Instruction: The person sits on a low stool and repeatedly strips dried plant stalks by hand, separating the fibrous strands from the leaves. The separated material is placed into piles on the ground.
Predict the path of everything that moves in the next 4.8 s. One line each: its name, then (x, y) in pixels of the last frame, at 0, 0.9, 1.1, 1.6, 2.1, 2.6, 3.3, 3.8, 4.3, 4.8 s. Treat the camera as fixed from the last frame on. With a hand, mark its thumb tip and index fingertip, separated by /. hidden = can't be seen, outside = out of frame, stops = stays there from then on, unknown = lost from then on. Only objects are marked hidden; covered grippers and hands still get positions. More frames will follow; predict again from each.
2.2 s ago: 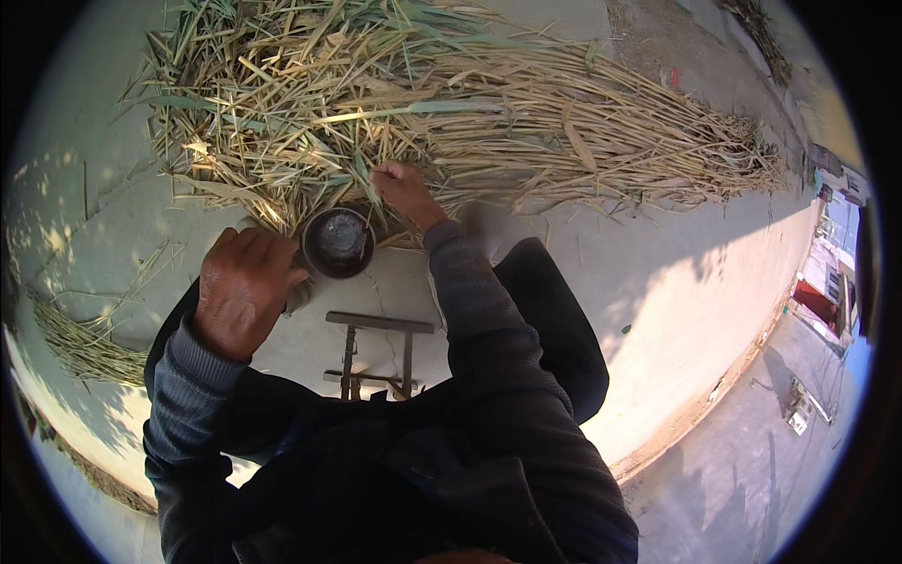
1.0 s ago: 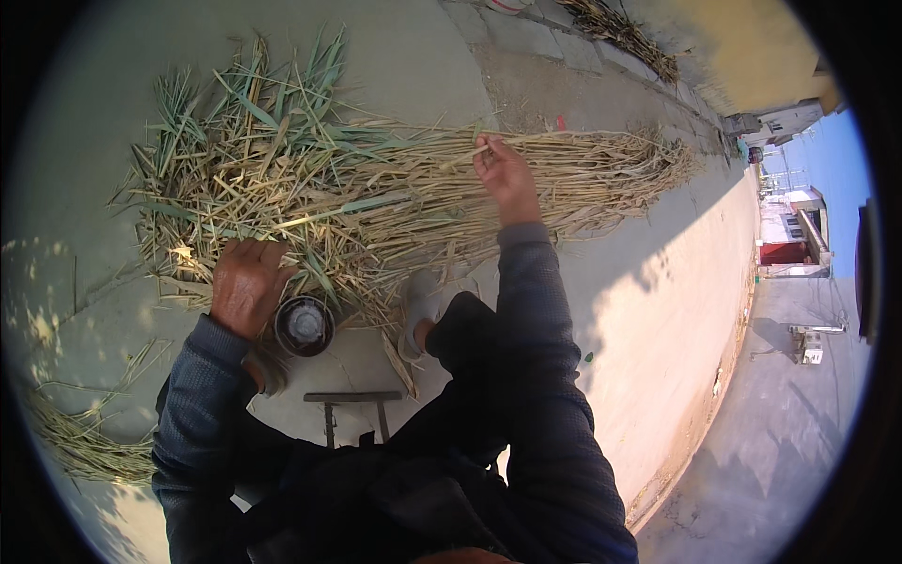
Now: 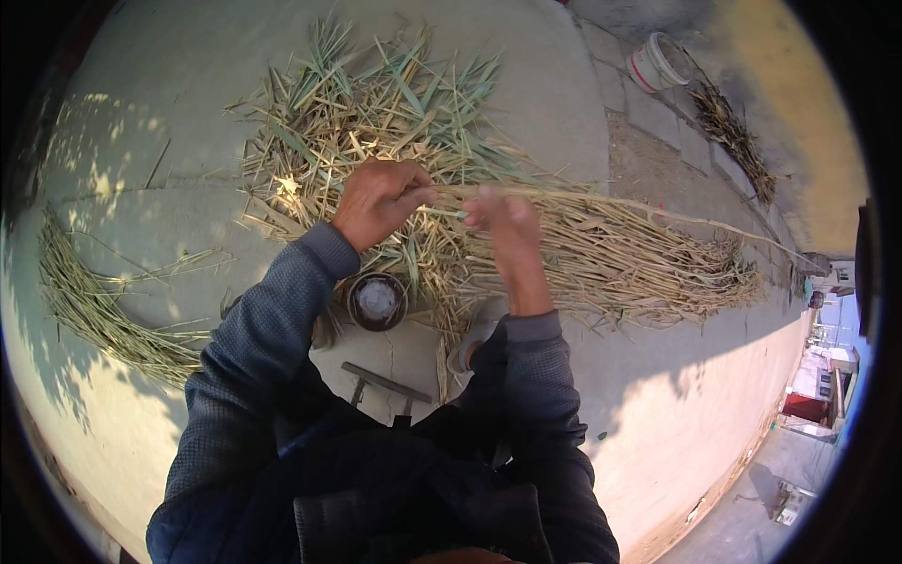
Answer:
long dried reed stalk: (528, 193) (494, 175) (492, 181) (504, 176) (488, 181) (484, 181) (459, 181) (464, 189) stops
left hand: (430, 200)/(422, 190) (410, 182)/(406, 160) (412, 184)/(406, 166) (419, 191)/(405, 183) (444, 195)/(427, 191) (423, 186)/(409, 175) (406, 165)/(395, 160) (374, 128)/(362, 134) (426, 195)/(416, 186) (418, 199)/(404, 191)
right hand: (483, 188)/(474, 197) (525, 165)/(515, 176) (517, 165)/(507, 183) (508, 171)/(499, 171) (501, 174)/(491, 171) (551, 177)/(541, 174) (543, 177)/(530, 179) (540, 176)/(526, 179) (497, 177)/(486, 170) (513, 175)/(506, 175)

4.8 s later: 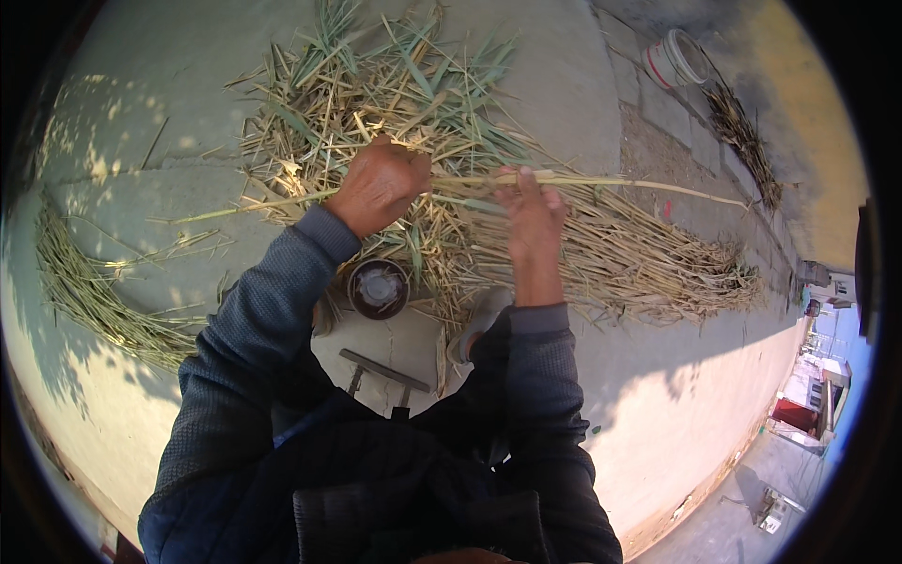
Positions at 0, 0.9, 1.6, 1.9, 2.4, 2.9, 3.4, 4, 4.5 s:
long dried reed stalk: (472, 180) (456, 175) (444, 157) (461, 174) (447, 166) (460, 171) (461, 172) (455, 173) (447, 154)
left hand: (427, 189)/(413, 180) (424, 185)/(415, 178) (377, 115)/(356, 105) (440, 184)/(428, 175) (416, 175)/(403, 176) (422, 184)/(407, 181) (448, 181)/(430, 171) (435, 172)/(409, 182) (424, 163)/(399, 163)
right hand: (529, 169)/(521, 168) (547, 176)/(538, 169) (558, 173)/(549, 165) (523, 166)/(513, 170) (540, 175)/(539, 163) (560, 166)/(549, 170) (537, 161)/(512, 180) (520, 167)/(498, 171) (451, 189)/(444, 199)

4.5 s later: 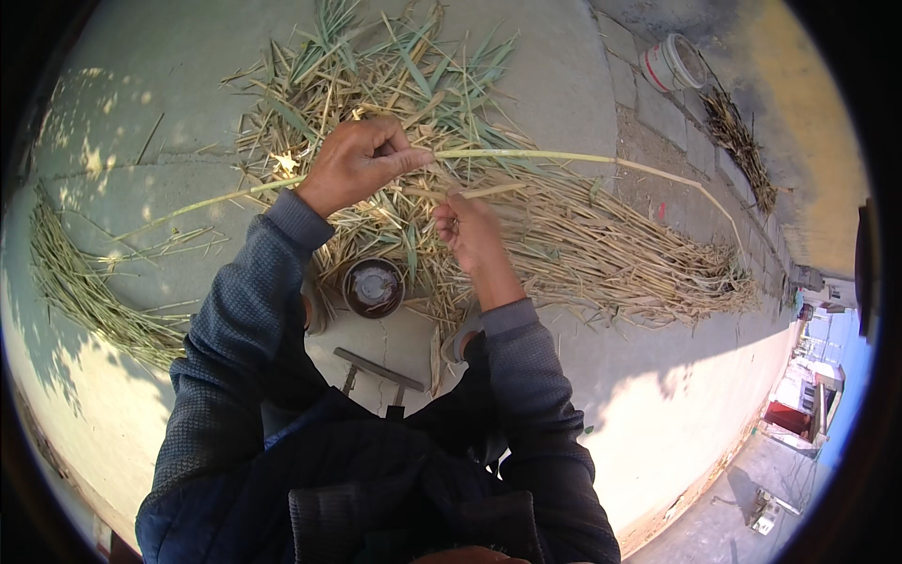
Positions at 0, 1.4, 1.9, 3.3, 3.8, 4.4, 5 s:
long dried reed stalk: (448, 154) (453, 173) (446, 160) (443, 175) (427, 159) (435, 180) (416, 190)
left hand: (425, 163)/(399, 162) (445, 182)/(431, 172) (433, 169)/(413, 164) (434, 185)/(422, 177) (408, 174)/(395, 167) (432, 188)/(421, 176) (393, 204)/(374, 190)
right hand: (449, 189)/(442, 198) (542, 169)/(533, 181) (484, 174)/(482, 178) (492, 162)/(484, 175) (528, 166)/(524, 166) (512, 168)/(502, 158) (566, 164)/(556, 171)

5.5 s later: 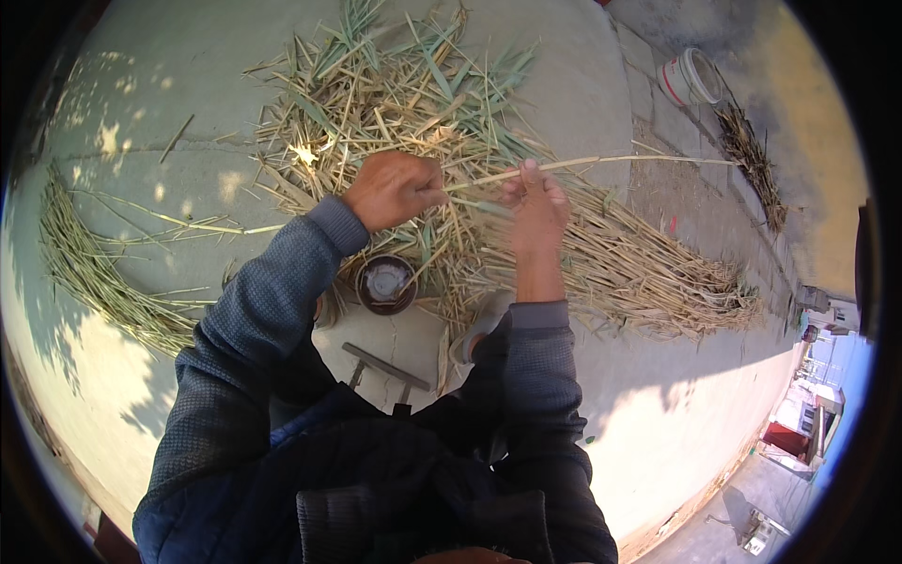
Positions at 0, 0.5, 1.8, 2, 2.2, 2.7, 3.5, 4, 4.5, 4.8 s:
long dried reed stalk: (437, 190) (434, 192) (417, 193) (416, 192) (411, 194) (415, 189) (397, 177) (395, 188) (384, 200) (371, 204)
left hand: (442, 199)/(425, 190) (427, 203)/(416, 194) (415, 206)/(398, 191) (410, 208)/(393, 191) (409, 207)/(394, 192) (442, 187)/(431, 191) (424, 174)/(406, 174) (441, 185)/(430, 184) (463, 197)/(457, 186) (459, 186)/(451, 178)
right hand: (528, 162)/(521, 170) (561, 170)/(551, 168) (542, 162)/(543, 176) (552, 161)/(552, 176) (546, 159)/(545, 174) (521, 165)/(514, 163) (492, 175)/(497, 162) (540, 162)/(534, 165) (514, 165)/(508, 169) (503, 165)/(496, 171)

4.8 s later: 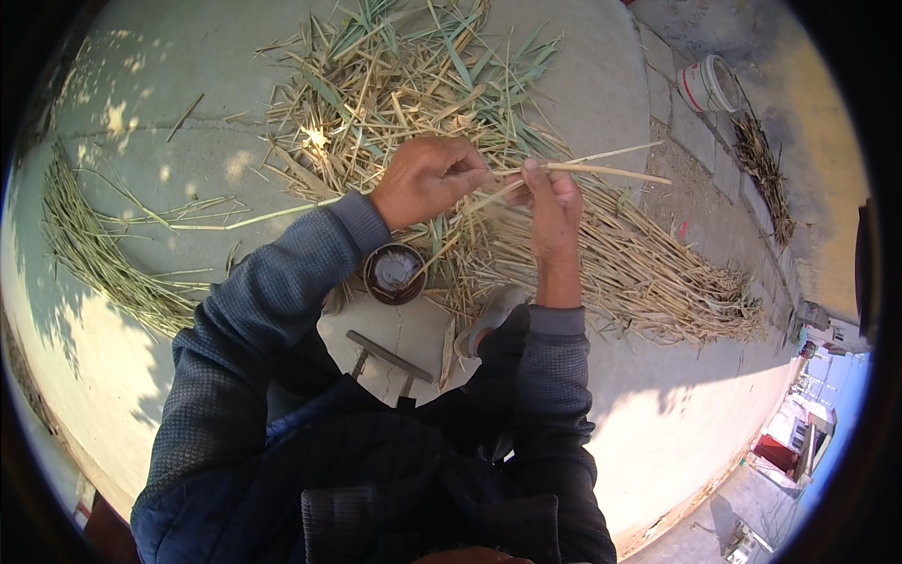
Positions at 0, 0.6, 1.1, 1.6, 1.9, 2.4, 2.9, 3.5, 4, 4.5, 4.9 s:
long dried reed stalk: (388, 193) (390, 179) (388, 186) (371, 190) (365, 186) (310, 180) (259, 166) (238, 190) (194, 202) (126, 186) (91, 246)
left hand: (482, 181)/(473, 171) (460, 171)/(450, 165) (473, 179)/(463, 176) (471, 171)/(466, 175) (459, 177)/(448, 173) (450, 208)/(441, 196) (406, 184)/(394, 174) (405, 209)/(393, 195) (409, 187)/(393, 165) (326, 179)/(323, 176) (167, 221)/(162, 217)
right hand: (527, 162)/(519, 167) (556, 164)/(547, 160) (546, 161)/(541, 158) (551, 163)/(543, 165) (527, 161)/(523, 157) (476, 180)/(476, 178) (472, 186)/(470, 181) (460, 145)/(480, 124) (439, 165)/(440, 162) (465, 175)/(463, 175) (463, 194)/(465, 194)

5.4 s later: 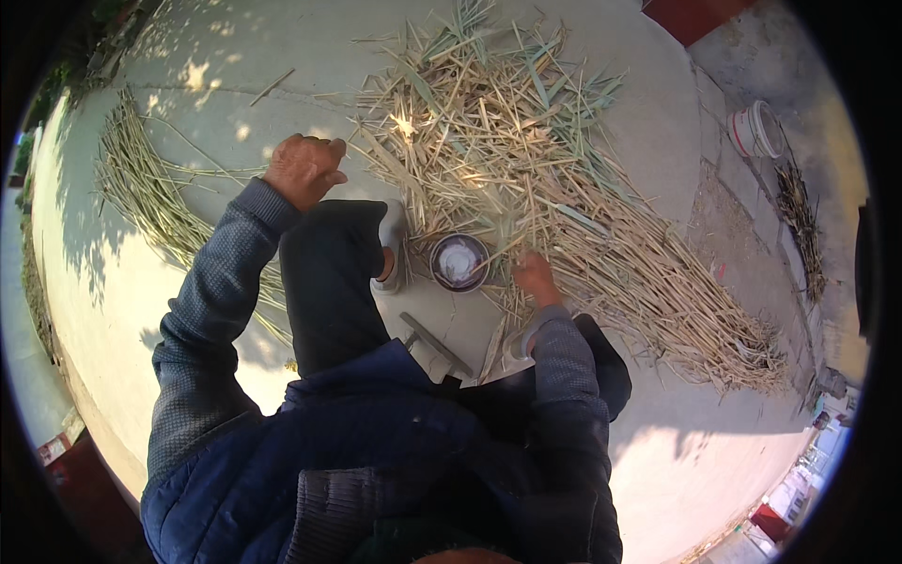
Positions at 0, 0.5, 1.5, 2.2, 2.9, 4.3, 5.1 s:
long dried reed stalk: hidden hidden hidden (600, 309) (599, 315) (632, 185) (613, 165)
left hand: (340, 180)/(333, 157) (471, 226)/(473, 203) (470, 247)/(483, 221) (496, 253)/(499, 244) (493, 258)/(504, 235) (583, 164)/(584, 149) (567, 80)/(555, 57)
right hand: (511, 267)/(519, 263) (518, 269)/(539, 268) (601, 295)/(604, 296) (608, 308)/(613, 308) (611, 311)/(609, 313) (656, 198)/(650, 200) (649, 180)/(640, 187)

